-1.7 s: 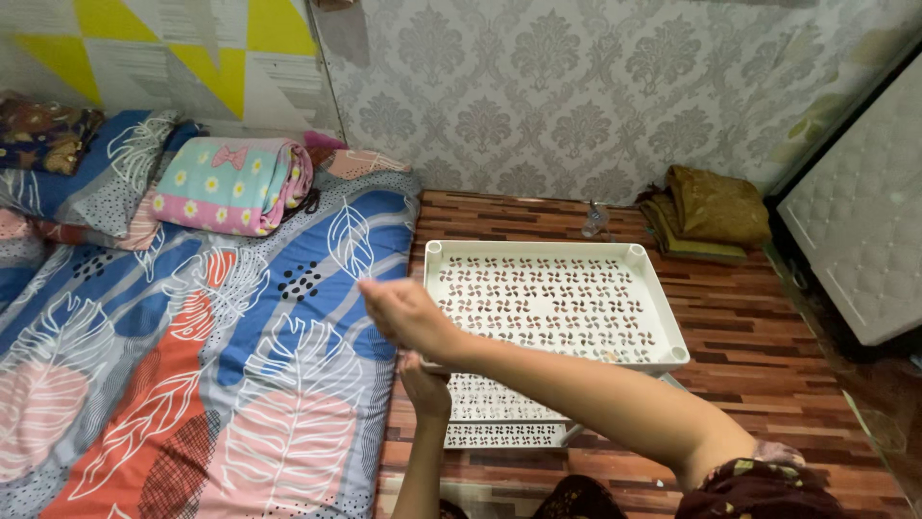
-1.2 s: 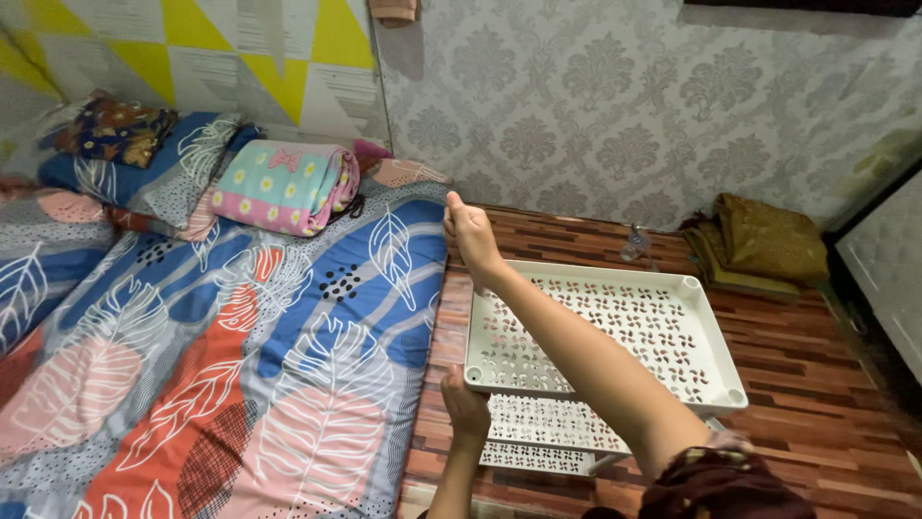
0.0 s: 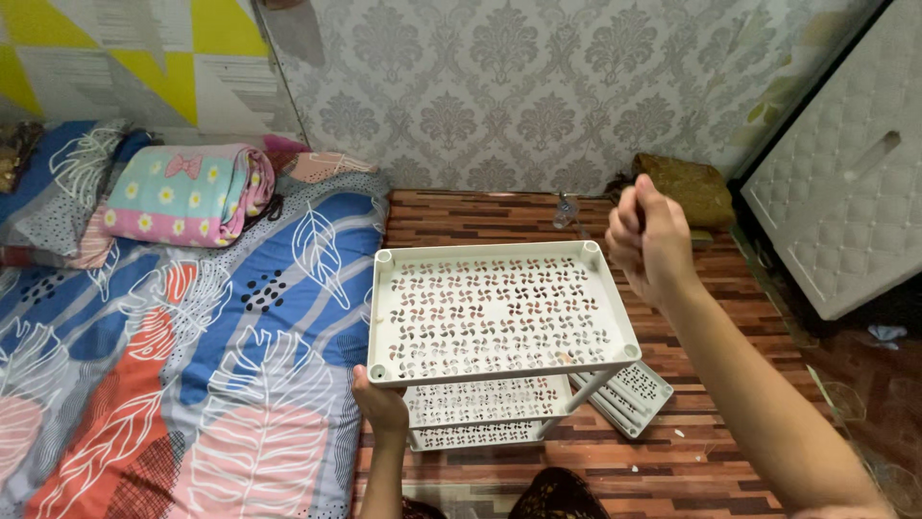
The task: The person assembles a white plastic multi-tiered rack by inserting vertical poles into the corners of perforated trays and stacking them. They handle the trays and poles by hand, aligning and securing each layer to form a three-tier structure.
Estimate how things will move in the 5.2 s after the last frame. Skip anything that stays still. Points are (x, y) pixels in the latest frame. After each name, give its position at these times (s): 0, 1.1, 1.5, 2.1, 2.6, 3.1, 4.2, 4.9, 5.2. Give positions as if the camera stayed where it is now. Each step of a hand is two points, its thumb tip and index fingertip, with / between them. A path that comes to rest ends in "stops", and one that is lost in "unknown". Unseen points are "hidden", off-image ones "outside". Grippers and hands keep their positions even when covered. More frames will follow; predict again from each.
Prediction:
white plastic tiered rack: (500, 329) (489, 325) (478, 332) (452, 328) (464, 313) (466, 315) (514, 295) (518, 296) (526, 294)
white plastic pole: hidden hidden hidden hidden hidden hidden (735, 287) (733, 225) (725, 224)
loose white perforated tray: (628, 395) (628, 395) (628, 395) (625, 356) (622, 368) (632, 394) stops
left hand: (359, 367)/(396, 369) (566, 415)/(544, 387) (622, 371)/(614, 385) (587, 384)/(568, 376) (581, 393)/(568, 388) (583, 389)/(573, 388) (646, 350)/(626, 339) (651, 342)/(651, 335) (657, 341)/(653, 336)
right hand: (648, 186)/(642, 231) (672, 419)/(668, 436) (640, 406)/(640, 406) (643, 407)/(637, 402) (631, 415)/(629, 413) (618, 430)/(623, 424) (676, 353)/(676, 347) (653, 312)/(652, 305) (657, 319)/(660, 312)

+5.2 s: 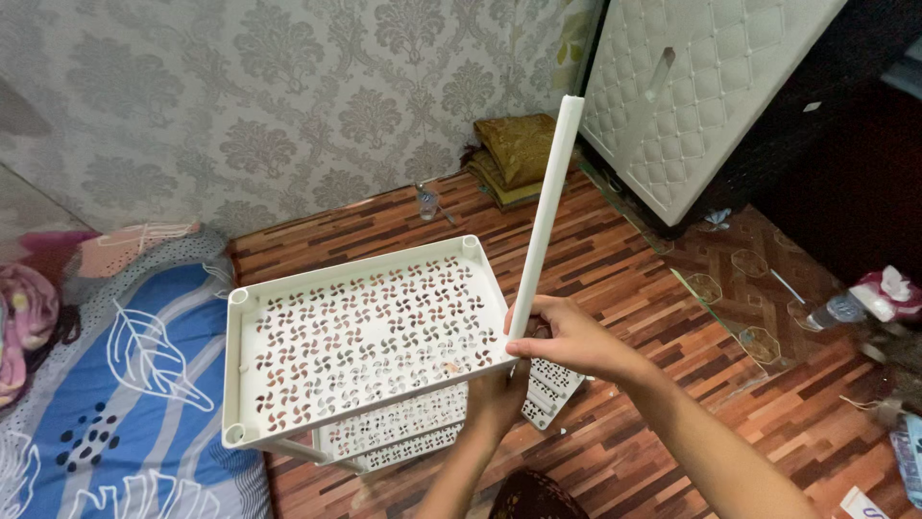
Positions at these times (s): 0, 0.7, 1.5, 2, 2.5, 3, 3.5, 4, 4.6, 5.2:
white plastic pole: (545, 223) (528, 236) (522, 241) (529, 233) (541, 238) (529, 232) (531, 236) (539, 243) stops
left hand: (526, 354)/(522, 346) (508, 334)/(502, 309) (498, 377)/(494, 340) (498, 369)/(494, 347) (455, 390)/(438, 311) (452, 388)/(434, 313) (448, 390)/(432, 315) stops
right hand: (509, 349)/(511, 338) (503, 355)/(483, 310) (502, 358)/(499, 334) (495, 329)/(490, 302) (498, 271)/(518, 312) (485, 292)/(495, 318) (485, 290)/(516, 323) (491, 278)/(509, 316) (489, 286)/(506, 316) (485, 300)/(521, 326)

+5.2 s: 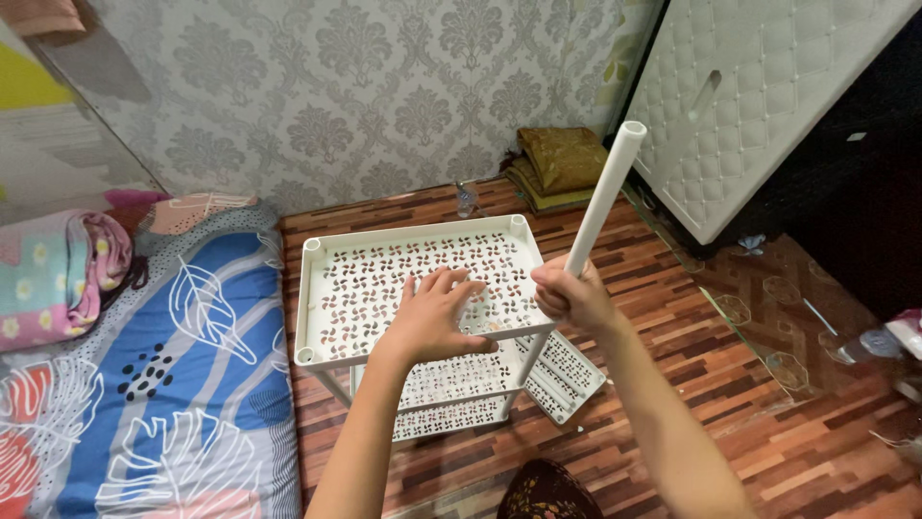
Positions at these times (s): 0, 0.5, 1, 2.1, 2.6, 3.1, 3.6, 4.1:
right hand: (537, 271)/(567, 296) (539, 268)/(548, 293) (534, 265)/(553, 298) (552, 248)/(575, 269) (545, 261)/(551, 292) (544, 276)/(574, 298) (552, 222)/(565, 250) (572, 229)/(594, 248)

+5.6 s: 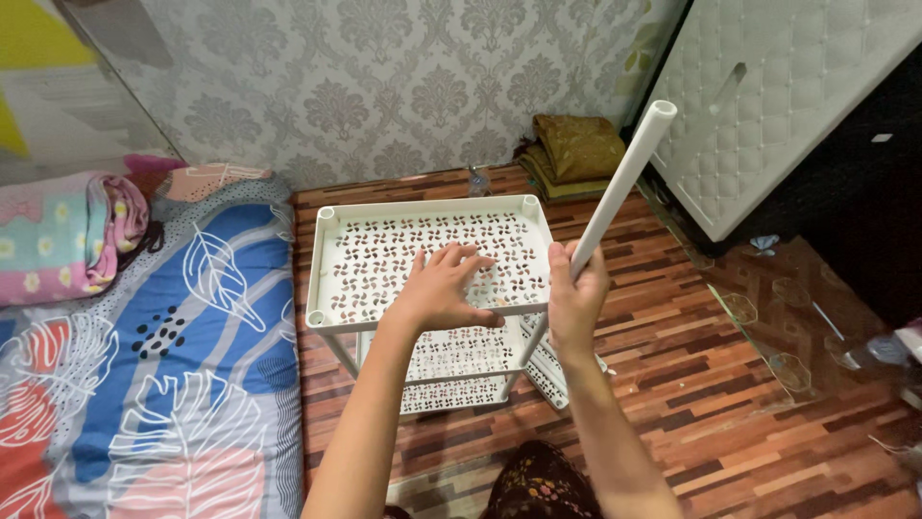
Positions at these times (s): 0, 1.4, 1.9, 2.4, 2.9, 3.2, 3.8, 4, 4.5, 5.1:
white plastic tiered rack: (435, 285) (434, 284) (435, 283) (438, 287) (437, 275) (426, 267) (419, 258) (415, 260) (404, 260) (416, 261)
white plastic pole: (609, 203) (612, 196) (602, 194) (607, 194) (602, 176) (574, 143) (533, 84) (518, 79) (477, 66) (451, 80)
left hand: (496, 328)/(490, 265) (498, 327)/(492, 261) (497, 324)/(489, 261) (358, 265)/(334, 221) (327, 271)/(340, 271) (327, 283)/(339, 278) (364, 303)/(350, 289) (378, 313)/(358, 304) (385, 322)/(383, 307) (474, 324)/(458, 295)
right hand: (557, 246)/(561, 266) (562, 227)/(568, 268) (545, 252)/(549, 268) (550, 282)/(557, 260) (555, 270)/(555, 245) (541, 235)/(536, 216) (502, 227)/(516, 208) (474, 245)/(492, 218) (459, 245)/(470, 210) (467, 228)/(463, 197)

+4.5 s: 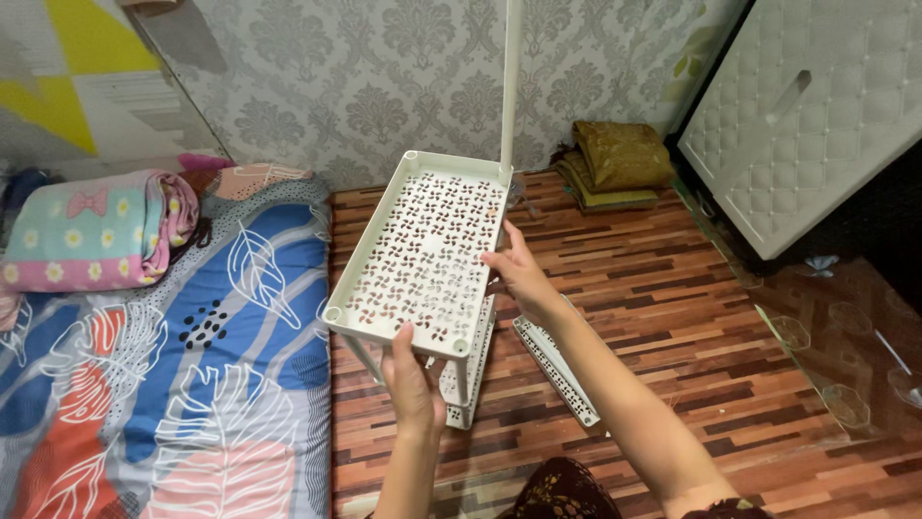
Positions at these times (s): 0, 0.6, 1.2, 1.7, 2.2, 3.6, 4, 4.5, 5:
white plastic tiered rack: (429, 267) (440, 268) (455, 258) (466, 251) (459, 260) (445, 263) (442, 272) stops
white plastic pole: (510, 75) (486, 91) stops
white plastic pole: hidden hidden hidden (573, 363) (573, 361) (593, 216) (547, 190) (533, 197) (541, 215)
left hand: (406, 328)/(407, 312) (495, 335)/(480, 305) (499, 357)/(488, 280) (492, 366)/(492, 281) (478, 391)/(482, 297) (487, 332)/(465, 276) (432, 295)/(422, 284) stops
right hand: (484, 254)/(498, 219) (494, 237)/(492, 205) (581, 294)/(574, 287) (606, 381)/(603, 376) (602, 411)/(600, 406) (550, 306)/(549, 301) (501, 303)/(507, 294) (502, 308)/(510, 294) (497, 286)/(508, 277)

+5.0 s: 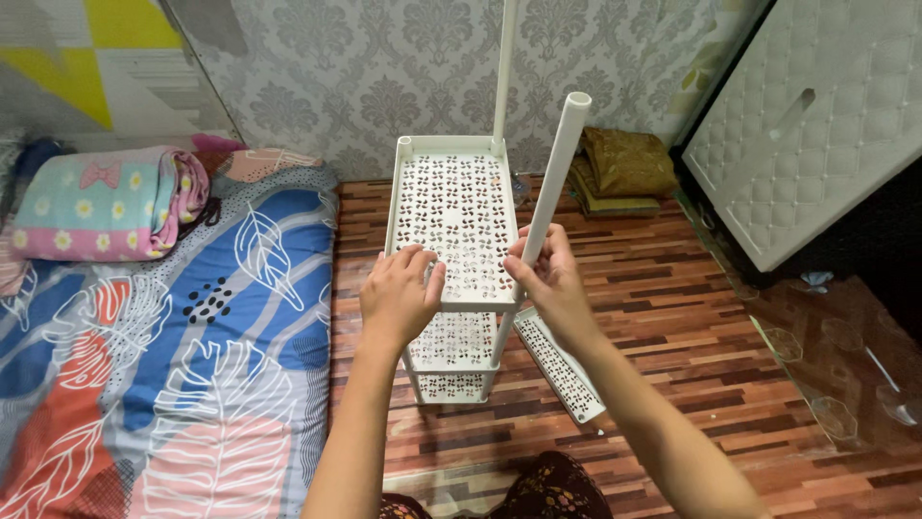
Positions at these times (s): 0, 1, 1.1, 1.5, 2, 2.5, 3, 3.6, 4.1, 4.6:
white plastic pole: (550, 195) (557, 201) (556, 200) (561, 199) (564, 202) (568, 198) stops
right hand: (506, 259)/(516, 252) (509, 248)/(519, 260) (513, 243)/(521, 261) (511, 228)/(519, 270) (510, 256)/(536, 274) (515, 241)/(519, 266) (519, 240)/(527, 279) (513, 246)/(518, 265) (518, 234)/(525, 276) (511, 242)/(519, 266)

